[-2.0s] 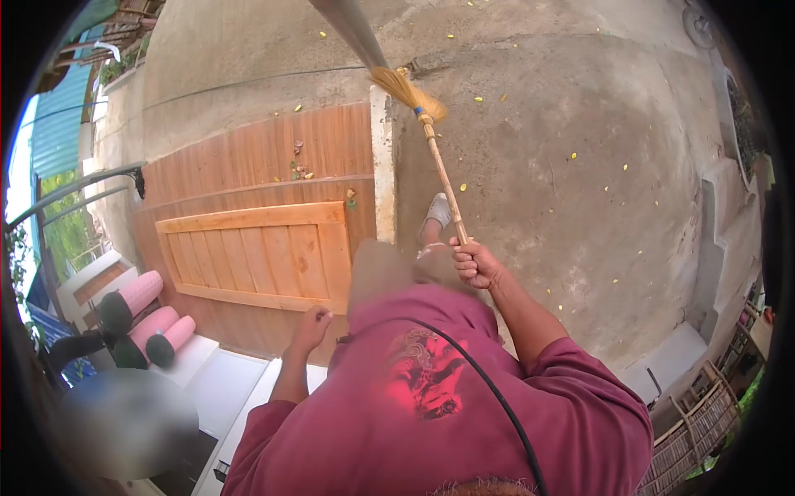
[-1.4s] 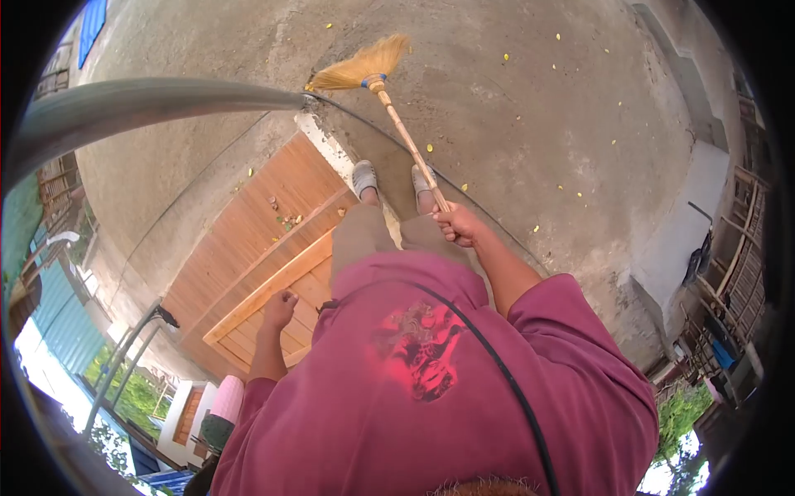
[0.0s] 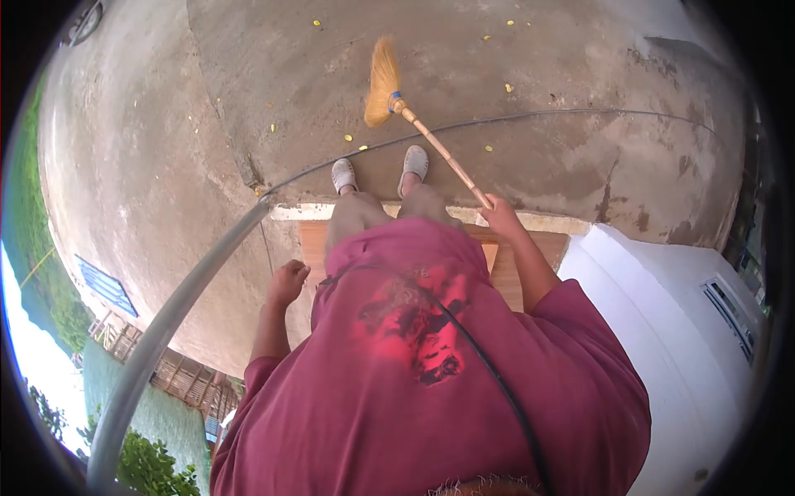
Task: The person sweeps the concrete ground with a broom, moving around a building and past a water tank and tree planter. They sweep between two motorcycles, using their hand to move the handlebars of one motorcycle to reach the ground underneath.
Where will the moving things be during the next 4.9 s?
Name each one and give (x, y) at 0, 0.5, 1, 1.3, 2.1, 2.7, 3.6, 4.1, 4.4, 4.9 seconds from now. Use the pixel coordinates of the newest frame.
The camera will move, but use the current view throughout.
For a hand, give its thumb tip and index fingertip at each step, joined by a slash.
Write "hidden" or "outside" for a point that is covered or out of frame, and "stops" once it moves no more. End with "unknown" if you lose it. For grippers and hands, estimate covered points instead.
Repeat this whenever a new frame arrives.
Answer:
straw broom with wooden handle: (407, 114) (555, 261) (531, 262) (560, 245) (558, 265) (632, 243) (680, 152) (650, 118) (677, 155) (597, 97)
left hand: (307, 270)/(302, 271) (258, 190)/(253, 191) (410, 183)/(396, 178) (439, 122)/(423, 111) (625, 156)/(619, 144) (595, 120)/(584, 113) (647, 235)/(638, 238) (641, 237)/(632, 241) (602, 271)/(593, 274) (583, 258)/(576, 263)
right hand: (481, 211)/(482, 197) (506, 286)/(504, 293) (528, 280)/(529, 283) (546, 268)/(549, 272) (542, 286)/(545, 290) (610, 289)/(610, 292) (678, 173)/(676, 174) (680, 179)/(674, 175) (690, 182)/(691, 184) (613, 120)/(613, 121)

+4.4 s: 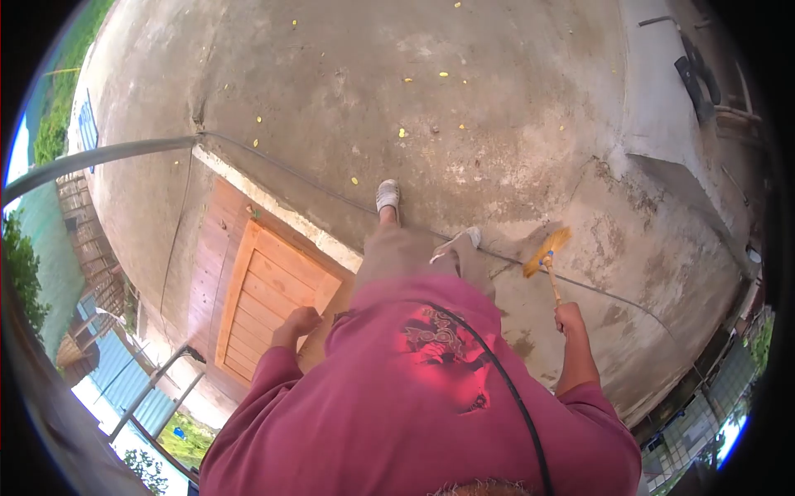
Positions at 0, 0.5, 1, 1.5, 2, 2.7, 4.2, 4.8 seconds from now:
straw broom with wooden handle: (549, 263) (404, 131) (513, 140) (488, 107) (543, 106) outside (623, 12) outside
left hand: (322, 319)/(316, 318) (279, 276)/(277, 279) (290, 208)/(289, 212) (300, 266)/(291, 270) (365, 141)/(356, 143) (296, 90)/(287, 98) outside outside
right hand: (555, 308)/(556, 311) (416, 162)/(416, 164) (557, 249)/(555, 246) (493, 164)/(492, 168) (592, 211)/(588, 207) (448, 27)/(448, 31) (680, 70)/(678, 71) outside

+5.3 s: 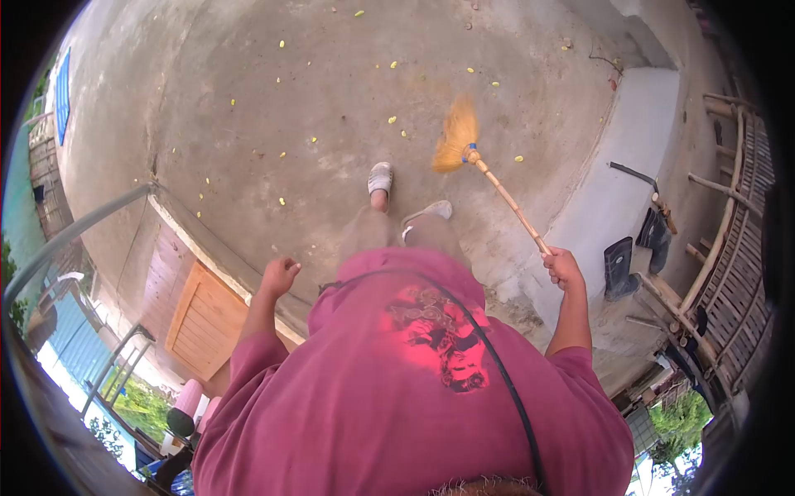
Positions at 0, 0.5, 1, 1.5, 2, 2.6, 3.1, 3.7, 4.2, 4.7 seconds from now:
straw broom with wooden handle: (479, 165) (455, 143) (398, 104) (582, 220) (564, 99) (597, 115) (567, 19) (642, 86) (670, 76) (630, 18)
left hand: (298, 265)/(292, 265) (278, 276)/(273, 278) (294, 238)/(288, 241) (390, 155)/(377, 155) (487, 155)/(472, 152) (486, 73)/(471, 73) (437, 57)/(423, 62) (589, 45)/(577, 43) (614, 60)/(605, 61) (623, 97)/(615, 101)
right hand: (543, 257)/(541, 254) (475, 182)/(472, 186) (484, 217)/(482, 209) (567, 256)/(562, 257) (590, 200)/(585, 193) (599, 150)/(596, 155) (623, 107)/(615, 103) (654, 125)/(651, 127) (680, 100)/(679, 105) (679, 76)/(673, 73)

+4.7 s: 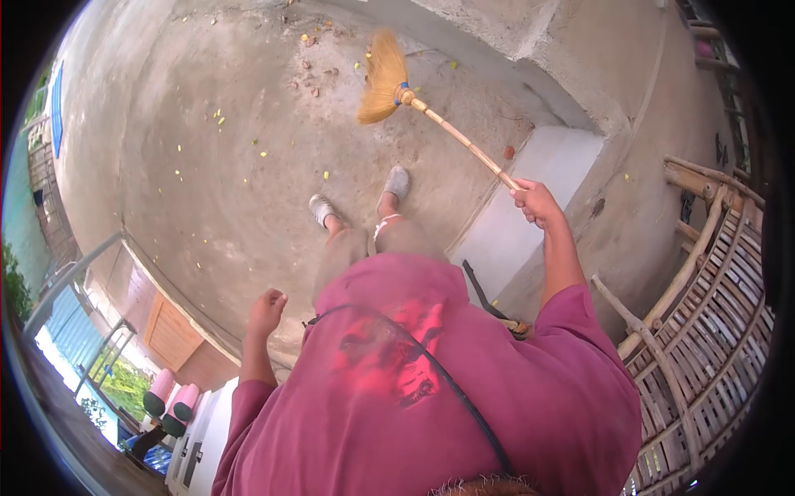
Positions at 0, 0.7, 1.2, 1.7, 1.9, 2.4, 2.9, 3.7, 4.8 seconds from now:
straw broom with wooden handle: (419, 105) (448, 119) (536, 176) (483, 159) (515, 198) (479, 150) (496, 150) (477, 127) (411, 49)
left hand: (284, 297)/(280, 298) (279, 315)/(278, 318) (290, 281)/(286, 282) (281, 289)/(276, 291) (288, 284)/(284, 285) (271, 280)/(267, 281) (276, 271)/(271, 272) (259, 255)/(256, 257) (214, 177)/(219, 185)
right hand: (512, 193)/(509, 184) (520, 198)/(517, 195) (565, 222)/(567, 226) (556, 263)/(552, 255) (564, 261)/(561, 260) (556, 253)/(552, 246) (528, 207)/(528, 210) (494, 152)/(494, 155) (432, 51)/(428, 49)

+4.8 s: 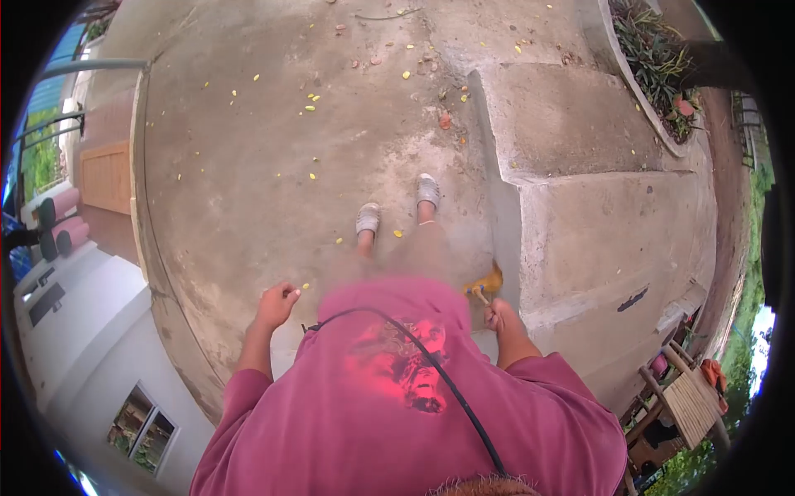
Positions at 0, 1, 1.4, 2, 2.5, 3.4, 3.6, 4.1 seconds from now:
straw broom with wooden handle: (479, 290) (415, 73) (408, 320) (353, 226) (321, 343) (283, 271) (222, 249) (304, 360)
left hand: (298, 294)/(294, 294) (393, 365)/(392, 366) (456, 399)/(458, 400) (475, 380)/(474, 378) (387, 332)/(398, 323) (304, 266)/(306, 267) (267, 280)/(275, 277) (341, 390)/(353, 395)
right hand: (486, 306)/(486, 306) (447, 173)/(450, 174) (459, 331)/(462, 333) (399, 242)/(398, 239) (416, 341)/(406, 327) (417, 161)/(422, 159) (321, 197)/(323, 192) (378, 120)/(379, 123)

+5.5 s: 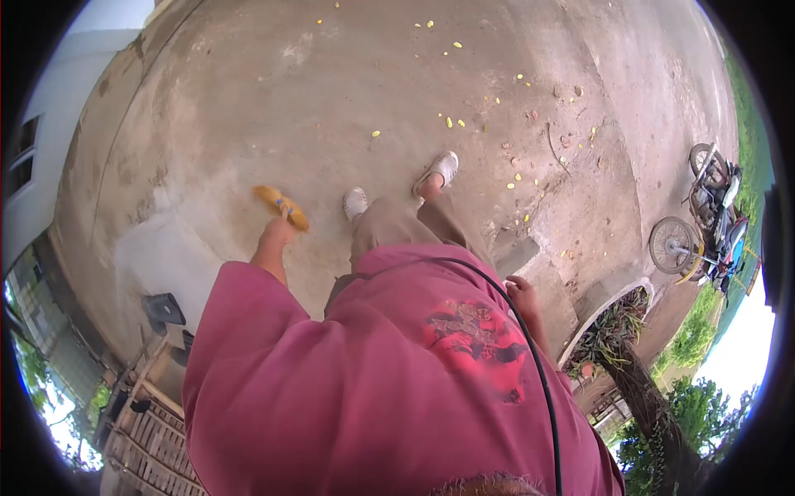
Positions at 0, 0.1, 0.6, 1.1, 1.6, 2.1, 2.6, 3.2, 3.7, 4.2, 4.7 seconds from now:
straw broom with wooden handle: (283, 212) (350, 147) (445, 63) (268, 126) outside (278, 44) outside outside outside outside outside
left hand: (285, 233)/(283, 231) (340, 184)/(337, 183) (377, 147)/(369, 148) (288, 147)/(284, 150) (389, 0)/(382, 7) (260, 64)/(254, 72) outside outside outside outside outside
right hand: (509, 284)/(506, 279) (540, 269)/(537, 264) (577, 238)/(572, 234) (580, 183)/(575, 182) (582, 70)/(577, 71) (556, 110)/(553, 115) outside outside outside outside outside

